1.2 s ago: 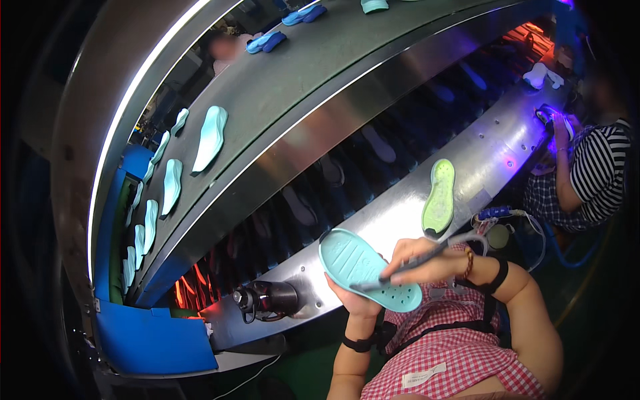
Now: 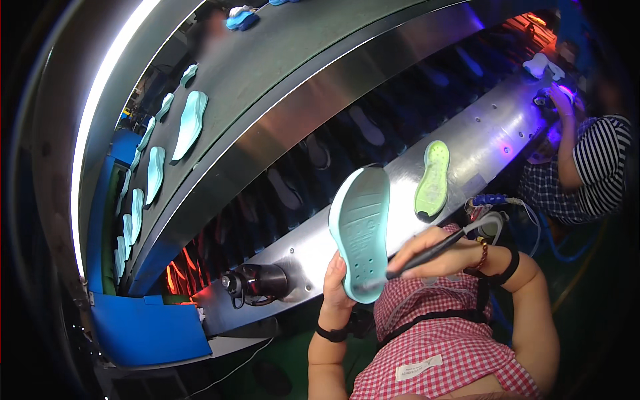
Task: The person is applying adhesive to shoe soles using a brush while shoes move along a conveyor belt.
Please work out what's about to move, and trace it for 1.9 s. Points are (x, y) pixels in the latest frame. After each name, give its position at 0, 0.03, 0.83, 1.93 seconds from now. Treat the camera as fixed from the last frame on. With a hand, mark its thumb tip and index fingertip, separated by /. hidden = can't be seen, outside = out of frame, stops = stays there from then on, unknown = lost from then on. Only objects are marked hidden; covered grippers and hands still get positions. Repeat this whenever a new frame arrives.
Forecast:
light blue shoe sole: (362, 233) (364, 232) (379, 262) (346, 261)
black-handled glue brush with tube: (423, 257) (420, 258) (453, 257) (424, 264)
left hand: (332, 256)/(357, 236) (337, 254)/(360, 235) (340, 276)/(362, 262) (302, 264)/(340, 231)
right hand: (406, 281)/(392, 274) (405, 276)/(391, 268) (442, 279)/(424, 277) (404, 285)/(394, 277)

